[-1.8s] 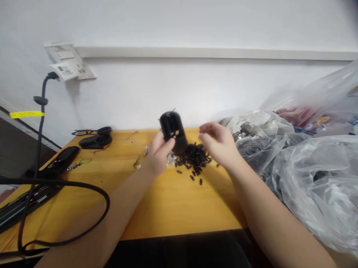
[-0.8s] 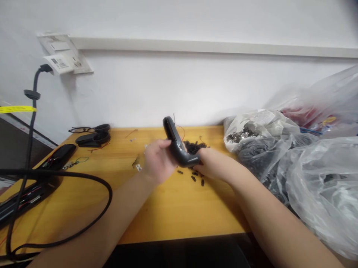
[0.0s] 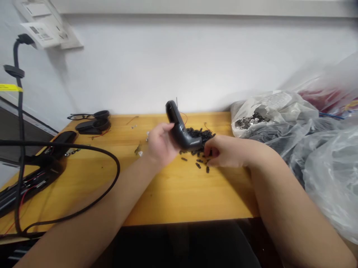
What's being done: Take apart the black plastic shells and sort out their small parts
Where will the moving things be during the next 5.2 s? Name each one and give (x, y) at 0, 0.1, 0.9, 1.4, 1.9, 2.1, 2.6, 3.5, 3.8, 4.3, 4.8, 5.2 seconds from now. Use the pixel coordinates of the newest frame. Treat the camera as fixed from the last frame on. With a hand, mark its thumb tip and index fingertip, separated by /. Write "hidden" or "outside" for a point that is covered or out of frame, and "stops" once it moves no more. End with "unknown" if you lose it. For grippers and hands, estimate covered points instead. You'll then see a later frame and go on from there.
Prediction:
black L-shaped plastic shell: (180, 130) (181, 130) (185, 132) (183, 130) (184, 130) (185, 132) (187, 133) (190, 135) (191, 136) (188, 135) stops
small black plastic piece: hidden (208, 159) (199, 125) (190, 132) (195, 129) (191, 130) hidden hidden hidden hidden hidden hidden
left hand: (174, 123)/(178, 123) (174, 123)/(178, 123) (184, 126)/(186, 129) (183, 127)/(184, 132) (185, 128)/(188, 131) (186, 129)/(188, 133) (190, 130)/(196, 130) (198, 148)/(194, 130) (197, 149)/(193, 132) (196, 149)/(191, 131) (196, 149)/(190, 134) (198, 149)/(191, 135)
right hand: (212, 162)/(209, 161) (215, 165)/(208, 163) (197, 127)/(203, 127) (187, 141)/(195, 134) (193, 126)/(198, 136) (190, 130)/(194, 138) (186, 131)/(194, 136) (187, 132)/(196, 139) (185, 138)/(200, 141) (189, 142)/(200, 143) (187, 143)/(201, 144) (185, 144)/(200, 145)

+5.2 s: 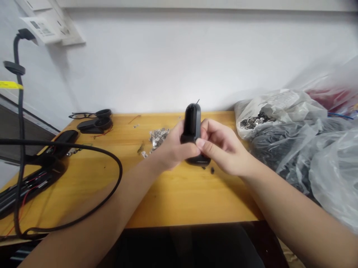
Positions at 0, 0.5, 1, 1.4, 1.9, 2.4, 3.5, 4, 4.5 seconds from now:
black L-shaped plastic shell: (194, 134) (193, 132) (193, 127) (166, 113) (169, 118) (171, 124) (189, 142) (189, 143) (195, 157)
small metal battery contact: hidden hidden hidden hidden (179, 148) (186, 137) (193, 120) (193, 122) hidden
left hand: (206, 150)/(197, 135) (202, 148)/(198, 132) (204, 137)/(198, 121) (181, 113)/(171, 110) (184, 121)/(176, 119) (184, 120)/(174, 119) (203, 144)/(198, 142) (201, 144)/(194, 144) (192, 129)/(185, 146)
right hand: (193, 144)/(208, 145) (202, 129)/(204, 139) (200, 122)/(206, 129) (188, 144)/(189, 145) (183, 149)/(183, 154) (189, 139)/(188, 142) (198, 122)/(190, 120) (196, 126)/(190, 122) (195, 130)/(189, 121)

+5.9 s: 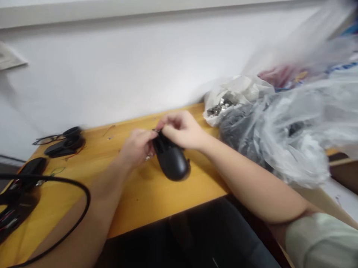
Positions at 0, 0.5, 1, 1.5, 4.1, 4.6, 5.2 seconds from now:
black L-shaped plastic shell: (171, 156) (146, 128) (173, 145) (187, 164) hidden (347, 201) (347, 201)
right hand: (161, 130)/(157, 130) (154, 146)/(161, 132) (182, 161)/(186, 147) (203, 172)/(186, 152) unknown

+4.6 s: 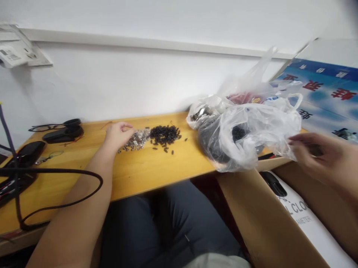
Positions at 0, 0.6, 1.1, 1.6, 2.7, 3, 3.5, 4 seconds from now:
black round-ended plastic shells: (64, 132) (64, 132) (62, 136) (72, 130) (73, 130) (79, 131) (108, 125) (126, 168)
left hand: (135, 131)/(132, 129) (139, 137)/(140, 138) (94, 130)/(85, 123) (88, 130)/(86, 127) (95, 134)/(81, 129) (96, 135)/(84, 131) (122, 128)/(119, 129) (125, 159)/(138, 159)

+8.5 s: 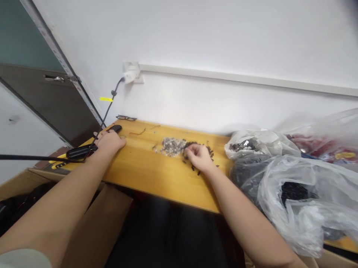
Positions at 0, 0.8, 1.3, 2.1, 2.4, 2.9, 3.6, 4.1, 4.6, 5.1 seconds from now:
black shell with battery compartment: (112, 132) (143, 137) (183, 128) (206, 132) (204, 133) (192, 144) (178, 163) stops
black shell with red wires: (81, 153) (113, 152) (118, 153) stops
small metal battery contact: hidden hidden hidden hidden (182, 139) (186, 136) (193, 141) (191, 140) (192, 140) (195, 141)
left hand: (124, 139)/(111, 132) (143, 142)/(145, 138) (176, 132)/(174, 128) (182, 133)/(181, 133) (181, 141)/(180, 139) (186, 138)/(183, 137) (192, 141)/(193, 141) (191, 138)/(189, 137) stops
right hand: (185, 151)/(188, 156) (185, 151)/(188, 156) (191, 140)/(189, 146) (200, 135)/(197, 141) (197, 139)/(198, 146) (190, 143)/(196, 155) (194, 138)/(193, 150) (191, 142)/(193, 143) (194, 142)/(192, 147) (198, 143)/(199, 155)

